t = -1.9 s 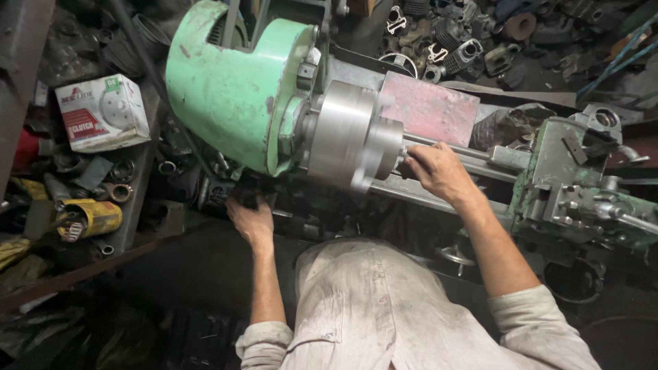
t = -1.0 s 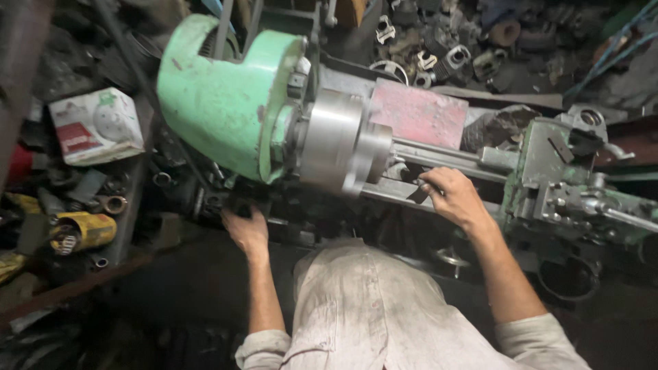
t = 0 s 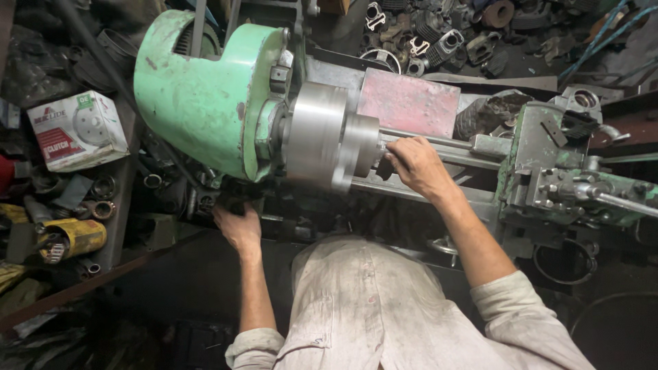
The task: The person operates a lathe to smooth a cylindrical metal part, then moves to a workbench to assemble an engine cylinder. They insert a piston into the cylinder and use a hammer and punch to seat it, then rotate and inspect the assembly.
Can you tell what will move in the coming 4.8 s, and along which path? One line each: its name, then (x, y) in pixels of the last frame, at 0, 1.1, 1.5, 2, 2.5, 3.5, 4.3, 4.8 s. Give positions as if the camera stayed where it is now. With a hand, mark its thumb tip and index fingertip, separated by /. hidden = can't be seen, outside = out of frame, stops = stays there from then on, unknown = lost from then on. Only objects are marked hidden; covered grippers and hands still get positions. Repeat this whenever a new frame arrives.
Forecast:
dark piece of sandpaper: (386, 168) (370, 232) hidden hidden hidden hidden hidden hidden
green-backed piece of sandpaper: hidden hidden hidden hidden (377, 221) (392, 166) stops
left hand: (247, 197)/(219, 193) (261, 207)/(224, 185) (262, 202)/(233, 195) (261, 207)/(228, 188) (264, 203)/(230, 192) (264, 201)/(219, 192) (261, 195)/(220, 194) (260, 197)/(211, 196)
right hand: (388, 157)/(388, 146) (368, 218)/(379, 219) (318, 201)/(336, 194) (301, 210)/(312, 206) (378, 223)/(371, 211) (390, 158)/(389, 146) stops

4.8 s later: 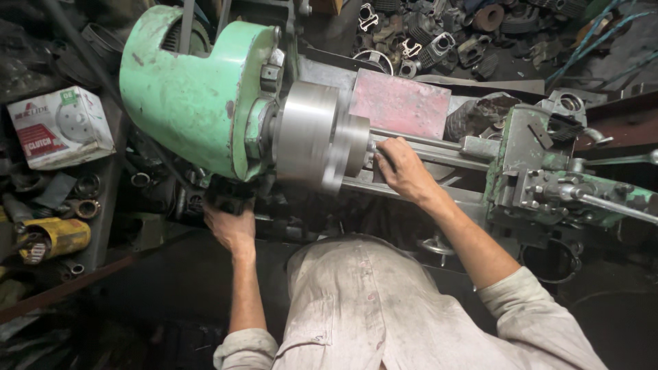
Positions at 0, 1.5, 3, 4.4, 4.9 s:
green-backed piece of sandpaper: (379, 164) (396, 186) (386, 167) (375, 165) (397, 182)
left hand: (251, 196)/(201, 195) (241, 197)/(199, 195) (243, 200)/(203, 202) (236, 198)/(197, 194) (234, 199)/(194, 196)
right hand: (377, 158)/(376, 146) (402, 177)/(395, 170) (386, 160)/(385, 148) (373, 160)/(373, 149) (396, 174)/(395, 167)

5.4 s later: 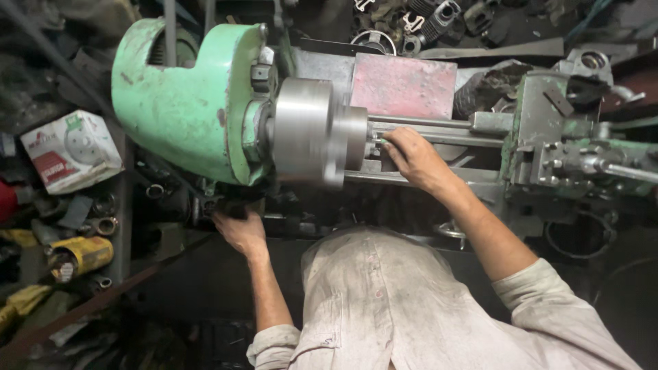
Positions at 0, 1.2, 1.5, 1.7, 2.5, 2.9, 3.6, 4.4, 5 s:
left hand: (246, 202)/(210, 204) (250, 198)/(212, 200) (244, 199)/(217, 201) (244, 197)/(215, 199) (256, 195)/(218, 199) (254, 198)/(222, 199) (259, 198)/(223, 195) (262, 198)/(215, 207) (207, 202)/(207, 200)
right hand: (387, 148)/(385, 136) (382, 148)/(379, 134) (380, 146)/(379, 133) (375, 145)/(377, 134) (380, 144)/(383, 136) (383, 146)/(383, 135) (387, 145)/(386, 135) (386, 140)/(387, 133) (319, 190)/(310, 206)

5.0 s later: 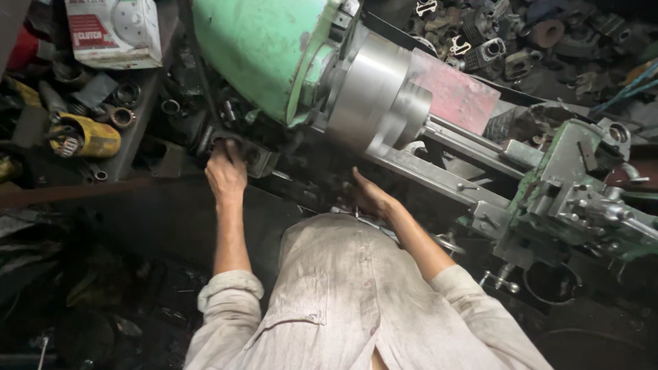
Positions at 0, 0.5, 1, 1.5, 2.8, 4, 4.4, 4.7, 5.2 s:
small cylindrical metal part with stem: (431, 127) (431, 127) (431, 127) (431, 127) hidden hidden hidden (427, 138) (476, 172)
T-handle chuck key: hidden hidden (354, 207) (355, 208) (429, 101) (416, 109) (409, 91) (420, 167) (370, 200)
left hand: (231, 133)/(228, 132) (214, 115)/(218, 113) (225, 149)/(211, 124) (234, 162)/(230, 153) (350, 112)/(336, 111) (402, 128)/(402, 116) (413, 126)/(400, 111) (418, 193)/(419, 179) (379, 203)/(378, 193)
right hand: (342, 162)/(325, 175) (356, 212)/(341, 199) (353, 221)/(344, 202) (355, 217)/(341, 199) (421, 113)/(428, 100) (477, 49)/(468, 40) (425, 114)/(423, 121) (442, 125)/(435, 132) (496, 152)/(476, 157)

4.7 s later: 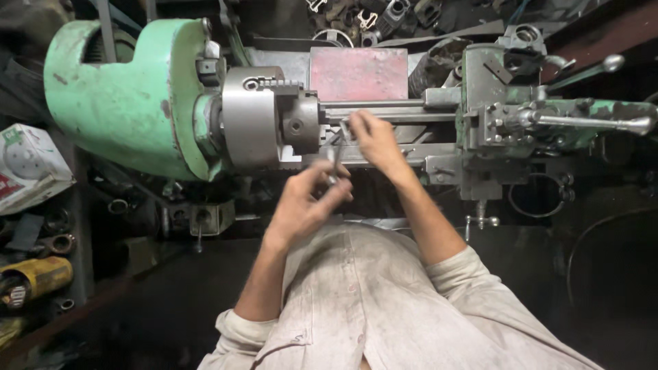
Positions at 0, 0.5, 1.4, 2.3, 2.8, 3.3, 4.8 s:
small cylindrical metal part with stem: (344, 127) (402, 137) (287, 257) outside outside outside outside
T-handle chuck key: (336, 162) (332, 203) hidden hidden hidden hidden hidden
left hand: (344, 186)/(342, 173) (341, 202)/(337, 193) (283, 269)/(286, 268) outside outside outside outside
right hand: (349, 110)/(349, 118) (406, 112)/(393, 124) (289, 261)/(284, 255) outside outside outside outside

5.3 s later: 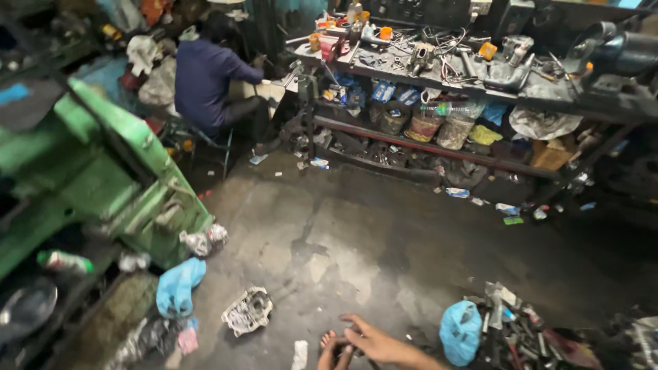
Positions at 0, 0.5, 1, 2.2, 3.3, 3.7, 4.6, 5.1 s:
small cylindrical metal part with stem: (340, 343) (355, 213) (376, 140) (387, 66) (425, 54) (427, 45) (424, 36) (423, 38)
left hand: (360, 323)/(359, 312) (370, 219)/(372, 214) (380, 134)/(380, 137) (383, 64)/(387, 65) (419, 51)/(423, 54) (425, 41)/(423, 44) (422, 34)/(428, 40) (421, 35)/(425, 40)
right hand: (336, 330)/(328, 315) (356, 207)/(349, 206) (380, 131)/(375, 133) (394, 70)/(393, 71) (433, 58)/(433, 59) (436, 48)/(433, 55) (428, 36)/(425, 41) (428, 43)/(427, 42)

